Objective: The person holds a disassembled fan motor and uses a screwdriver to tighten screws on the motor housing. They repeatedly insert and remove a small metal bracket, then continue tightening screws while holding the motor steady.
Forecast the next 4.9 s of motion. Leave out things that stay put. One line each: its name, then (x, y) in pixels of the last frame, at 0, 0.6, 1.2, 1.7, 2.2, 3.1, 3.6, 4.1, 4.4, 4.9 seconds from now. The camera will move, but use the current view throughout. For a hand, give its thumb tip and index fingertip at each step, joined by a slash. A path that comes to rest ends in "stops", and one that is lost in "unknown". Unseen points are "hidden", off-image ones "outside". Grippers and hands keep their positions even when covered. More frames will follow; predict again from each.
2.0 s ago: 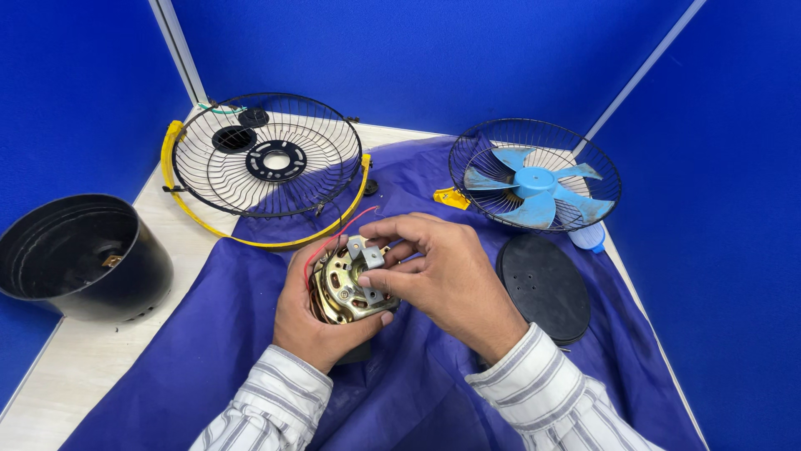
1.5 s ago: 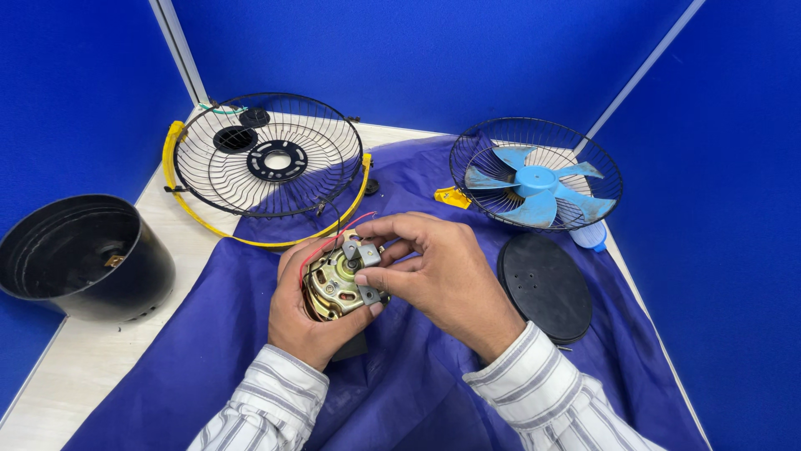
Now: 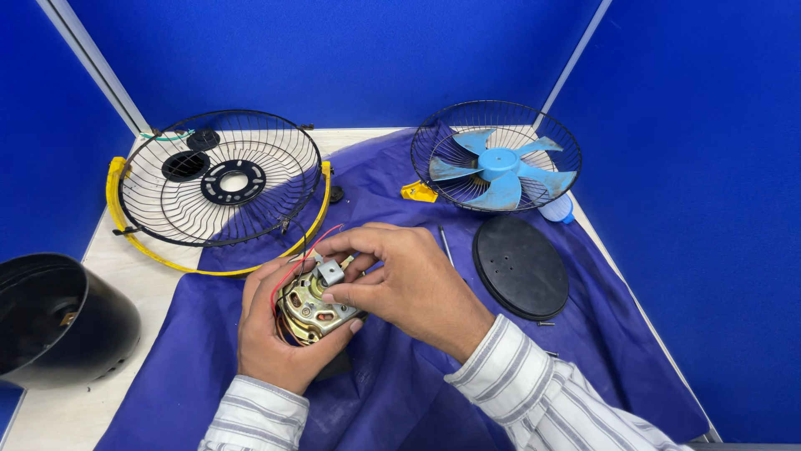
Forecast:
left hand: (357, 324)/(306, 262) (357, 323)/(308, 260) (357, 324)/(308, 260) (357, 327)/(306, 262) (355, 323)/(290, 257) stops

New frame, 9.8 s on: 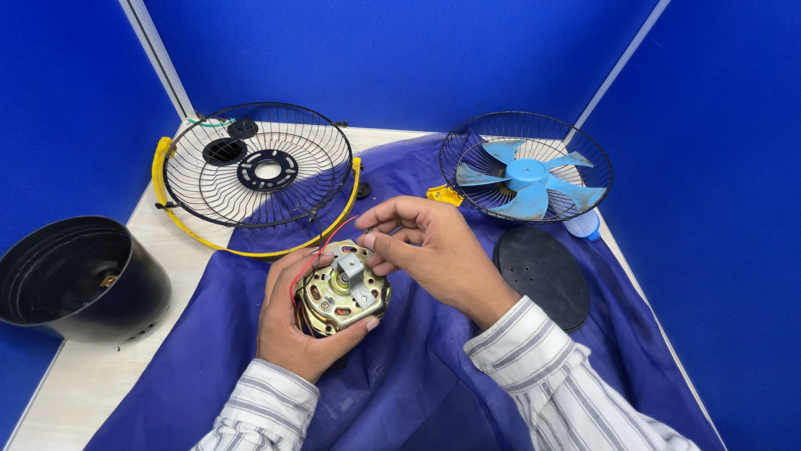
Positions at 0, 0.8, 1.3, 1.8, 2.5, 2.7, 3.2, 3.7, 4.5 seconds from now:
black-handled screwdriver: (475, 277) (475, 277) (475, 277) (475, 277) (475, 277) (475, 277) (475, 277) (475, 277) (490, 296)
right hand: (369, 239)/(359, 226) (355, 229)/(352, 224) (344, 238)/(337, 240) (338, 247)/(335, 242) (340, 257)/(344, 243) (336, 257)/(339, 241) (339, 246)/(334, 233) (393, 220)/(391, 206) (493, 320)/(479, 279)

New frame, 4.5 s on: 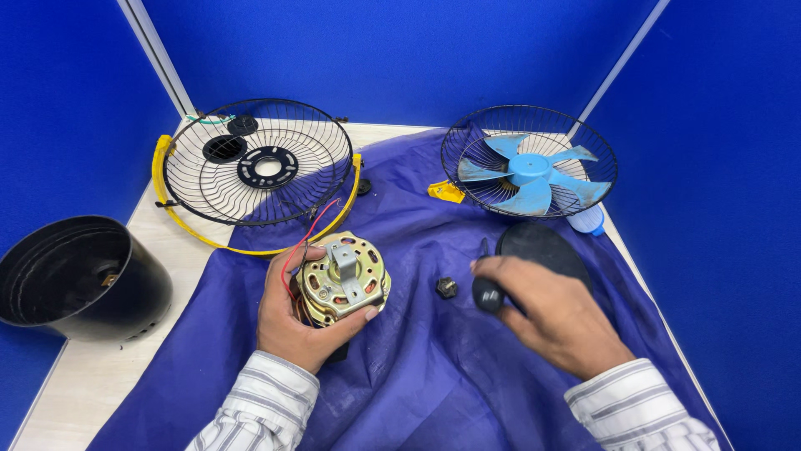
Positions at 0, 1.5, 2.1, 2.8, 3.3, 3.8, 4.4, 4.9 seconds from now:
black-handled screwdriver: (487, 288) (396, 135) (394, 139) (373, 137) (373, 143) (373, 141) (378, 136) (371, 146)
right hand: (492, 313)/(477, 272) (404, 109)/outside (399, 110)/outside (418, 83)/outside (380, 75)/(400, 12) (394, 52)/outside (413, 58)/outside (437, 78)/(384, 12)

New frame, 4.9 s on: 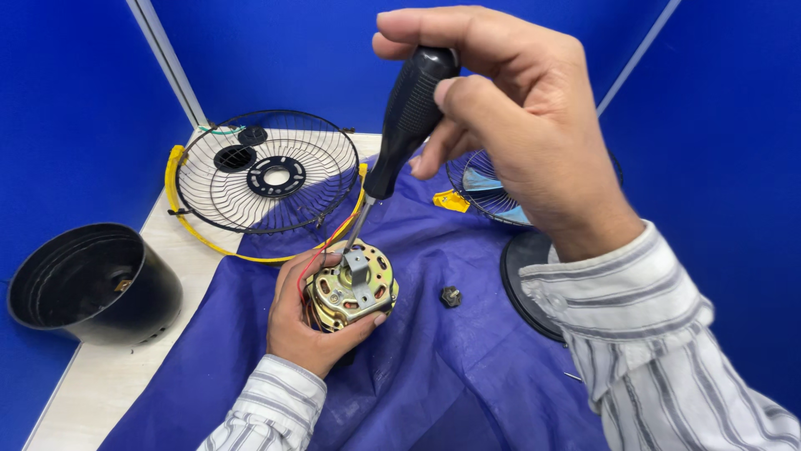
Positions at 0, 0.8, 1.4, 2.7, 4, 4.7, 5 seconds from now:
brass-colored fan motor with wires: (350, 287) (353, 287) (348, 286) (347, 283) (354, 264) (364, 268) (349, 267)
small silver metal bracket: (357, 264) (367, 267) (357, 266) (350, 257) (340, 232) (364, 244) (344, 242)
black-handled screwdriver: (392, 153) (379, 157) (389, 160) (427, 169) (480, 190) (449, 157) (425, 149)
left hand: (378, 317)/(330, 256) (383, 321)/(336, 255) (375, 318)/(331, 253) (372, 311)/(330, 249) (365, 280)/(345, 236) (381, 296)/(347, 238) (367, 291)/(333, 235)
right hand: (449, 93)/(402, 35) (430, 96)/(397, 27) (430, 114)/(417, 52) (473, 128)/(464, 79) (480, 147)/(503, 124) (464, 80)/(459, 41) (471, 87)/(452, 36)

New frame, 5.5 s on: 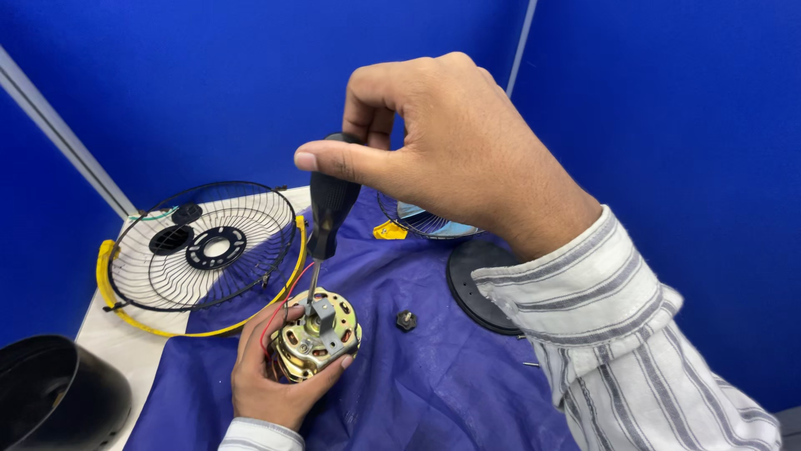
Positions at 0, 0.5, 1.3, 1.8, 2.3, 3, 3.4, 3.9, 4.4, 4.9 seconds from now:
brass-colored fan motor with wires: (315, 336) (301, 339) (288, 350) (267, 353) (279, 351) (276, 353) (272, 352) (259, 344) (262, 347) (271, 347)
small silver metal bracket: (323, 312) (308, 318) (305, 323) (287, 333) (304, 346) (302, 351) (297, 345) (277, 322) (282, 328) (290, 328)
black-handled screwdriver: (327, 225) (298, 220) (316, 217) (399, 226) (390, 224) (382, 237) (399, 224) (405, 207) (350, 211) (327, 215)
left hand: (343, 359)/(295, 310) (337, 362)/(282, 315) (327, 376)/(270, 322) (293, 397)/(248, 321) (296, 403)/(270, 328) (290, 408)/(272, 330) (289, 407)/(267, 316) (283, 387)/(250, 307) (285, 393)/(253, 310) (295, 391)/(261, 311)
right hand: (310, 165)/(369, 144) (263, 134)/(364, 150) (324, 140)/(325, 134) (387, 121)/(398, 114) (387, 133)/(402, 111) (406, 149)/(420, 132) (429, 132)/(438, 125) (455, 156)/(433, 119) (399, 146)/(367, 105) (374, 150)/(350, 111)

